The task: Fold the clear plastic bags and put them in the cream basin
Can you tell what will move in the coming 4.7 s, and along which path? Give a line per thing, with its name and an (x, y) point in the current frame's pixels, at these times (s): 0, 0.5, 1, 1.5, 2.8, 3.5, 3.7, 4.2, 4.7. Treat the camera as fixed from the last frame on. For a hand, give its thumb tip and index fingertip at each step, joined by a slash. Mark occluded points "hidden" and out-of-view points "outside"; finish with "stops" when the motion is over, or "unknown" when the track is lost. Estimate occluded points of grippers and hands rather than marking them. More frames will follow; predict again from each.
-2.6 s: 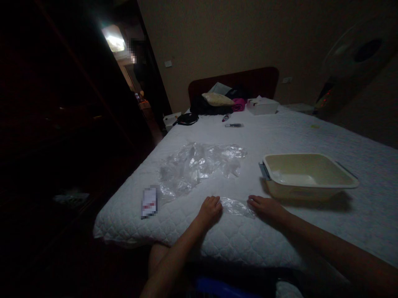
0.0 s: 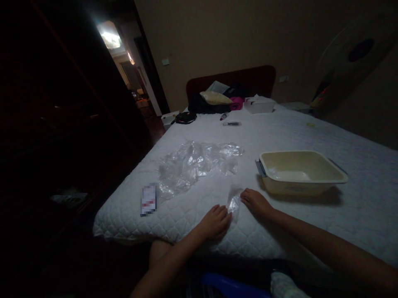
small folded clear plastic bag: (234, 201) (235, 207) (233, 200) (233, 197) (228, 196) (232, 197) (231, 196) (236, 198) (236, 197)
left hand: (228, 229)/(233, 216) (227, 210)/(232, 205) (229, 205)/(231, 204) (228, 199)/(228, 202) (225, 199)/(225, 204) (227, 207)/(232, 199) (228, 206)/(232, 201) (231, 195)/(230, 194) (230, 192)/(230, 194)
right hand: (243, 198)/(241, 199) (245, 204)/(239, 202) (242, 205)/(239, 206) (239, 201)/(239, 204) (238, 211)/(229, 201) (241, 211)/(234, 200) (240, 209)/(235, 195) (239, 191)/(239, 192) (238, 193)/(239, 192)

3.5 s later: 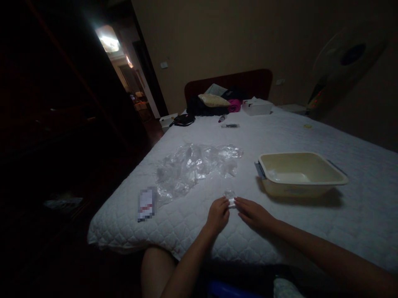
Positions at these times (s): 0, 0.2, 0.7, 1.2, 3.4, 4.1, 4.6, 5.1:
small folded clear plastic bag: (231, 200) (231, 199) (236, 202) (236, 200) (271, 175) stops
crinkled clear plastic bag: hidden hidden hidden hidden hidden (223, 167) (226, 171) (237, 184)
left hand: (227, 210)/(231, 202) (228, 210)/(232, 204) (231, 198)/(229, 197) (230, 195)/(229, 197) (252, 179)/(255, 187) (214, 194)/(216, 192) (213, 195)/(216, 192) (212, 186)/(216, 183)
right hand: (242, 215)/(234, 203) (240, 212)/(235, 198) (239, 194)/(239, 195) (238, 196)/(239, 195) (263, 163)/(263, 161) (229, 171)/(225, 167) (234, 184)/(232, 186) (239, 167)/(240, 172)

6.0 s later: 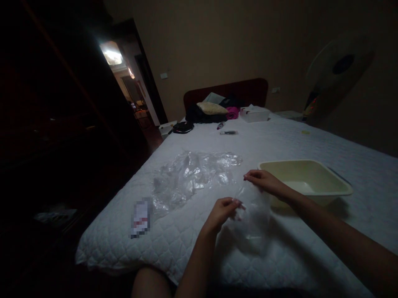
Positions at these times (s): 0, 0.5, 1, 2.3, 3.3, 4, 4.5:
crinkled clear plastic bag: (251, 217) (232, 201) (243, 210) (238, 222) (238, 222) (240, 220) (238, 216)
left hand: (240, 201)/(243, 206) (220, 193)/(219, 190) (227, 203)/(226, 197) (218, 204)/(216, 207) (217, 213)/(218, 206) (216, 219)/(220, 210) (206, 211)/(211, 209)
right hand: (243, 176)/(245, 181) (254, 175)/(253, 177) (248, 176)/(246, 179) (240, 197)/(246, 202) (254, 202)/(253, 200) (257, 212)/(252, 207) (221, 231)/(218, 232)

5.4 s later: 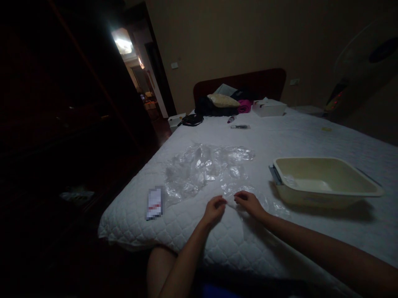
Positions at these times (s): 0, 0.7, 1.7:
left hand: (224, 206)/(226, 202) (228, 202)/(229, 199) (232, 210)/(237, 208)
right hand: (235, 198)/(234, 198) (241, 200)/(238, 199) (245, 202)/(238, 200)

